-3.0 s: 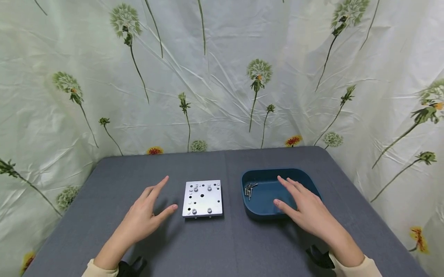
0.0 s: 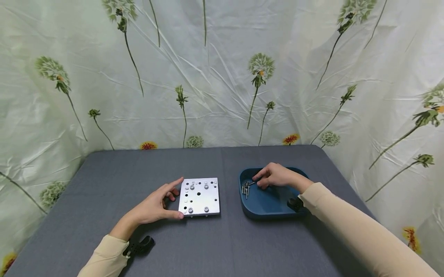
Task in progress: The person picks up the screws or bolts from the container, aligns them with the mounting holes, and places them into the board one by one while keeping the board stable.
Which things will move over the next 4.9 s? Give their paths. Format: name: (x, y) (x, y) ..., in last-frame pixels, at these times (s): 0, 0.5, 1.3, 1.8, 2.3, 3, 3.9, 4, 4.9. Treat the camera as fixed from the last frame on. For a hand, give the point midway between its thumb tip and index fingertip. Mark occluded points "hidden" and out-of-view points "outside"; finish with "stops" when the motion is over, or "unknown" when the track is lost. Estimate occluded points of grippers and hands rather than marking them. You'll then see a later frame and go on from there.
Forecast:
small silver screw: (252, 184) (253, 186) (252, 187) (252, 187) (252, 185) (253, 180) (246, 170) (244, 171) (226, 171)
right hand: (254, 183) (254, 187) (254, 189) (254, 189) (255, 187) (257, 181) (247, 171) (245, 171) (226, 170)

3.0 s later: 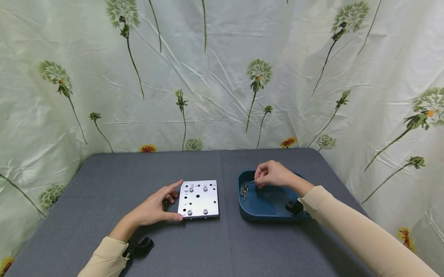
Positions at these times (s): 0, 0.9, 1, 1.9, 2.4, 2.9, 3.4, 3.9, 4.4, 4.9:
small silver screw: (252, 182) (245, 172) (243, 172) (225, 173) (221, 175) (219, 178) (218, 179) (217, 182) (215, 186) (215, 188)
right hand: (255, 183) (246, 173) (243, 173) (225, 172) (222, 176) (219, 177) (218, 180) (217, 182) (215, 186) (213, 188)

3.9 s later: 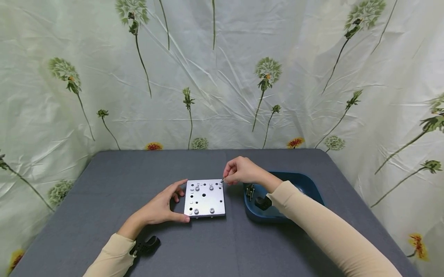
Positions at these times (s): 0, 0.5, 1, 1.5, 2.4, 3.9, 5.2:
right hand: (223, 182) (221, 186) (219, 188) (216, 188) (218, 188) (243, 182) (255, 193)

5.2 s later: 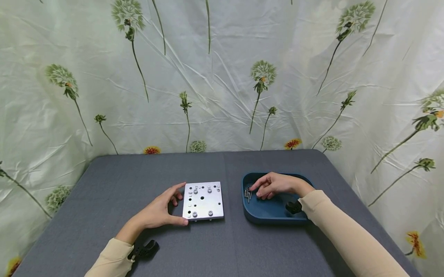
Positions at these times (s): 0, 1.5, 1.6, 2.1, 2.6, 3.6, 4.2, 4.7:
small silver screw: hidden (256, 199) (256, 199) (256, 199) (258, 198) (257, 197) (256, 196) (253, 183)
right hand: (253, 194) (255, 197) (255, 197) (258, 197) (260, 198) (259, 198) (259, 197) (256, 184)

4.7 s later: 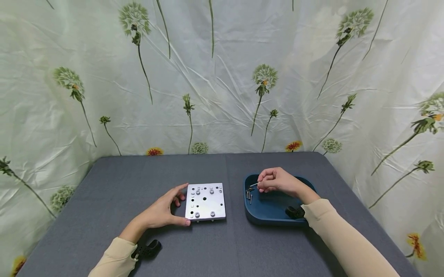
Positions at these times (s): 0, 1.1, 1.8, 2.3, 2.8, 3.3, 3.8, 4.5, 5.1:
small silver screw: (255, 185) (225, 178) (222, 188) (224, 201) (223, 202) stops
right hand: (257, 185) (228, 179) (224, 188) (225, 200) (223, 202) (220, 203) (219, 205) (220, 203) (224, 197)

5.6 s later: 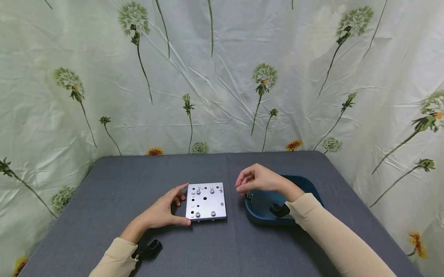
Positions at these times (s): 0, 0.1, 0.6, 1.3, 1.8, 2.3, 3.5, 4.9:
small silver screw: (252, 198) (252, 198) (252, 198) (252, 198) (252, 198) (252, 199) (254, 199) (249, 183)
right hand: (235, 190) (238, 190) (248, 185) (252, 195) (253, 197) (253, 199) (259, 201) (252, 184)

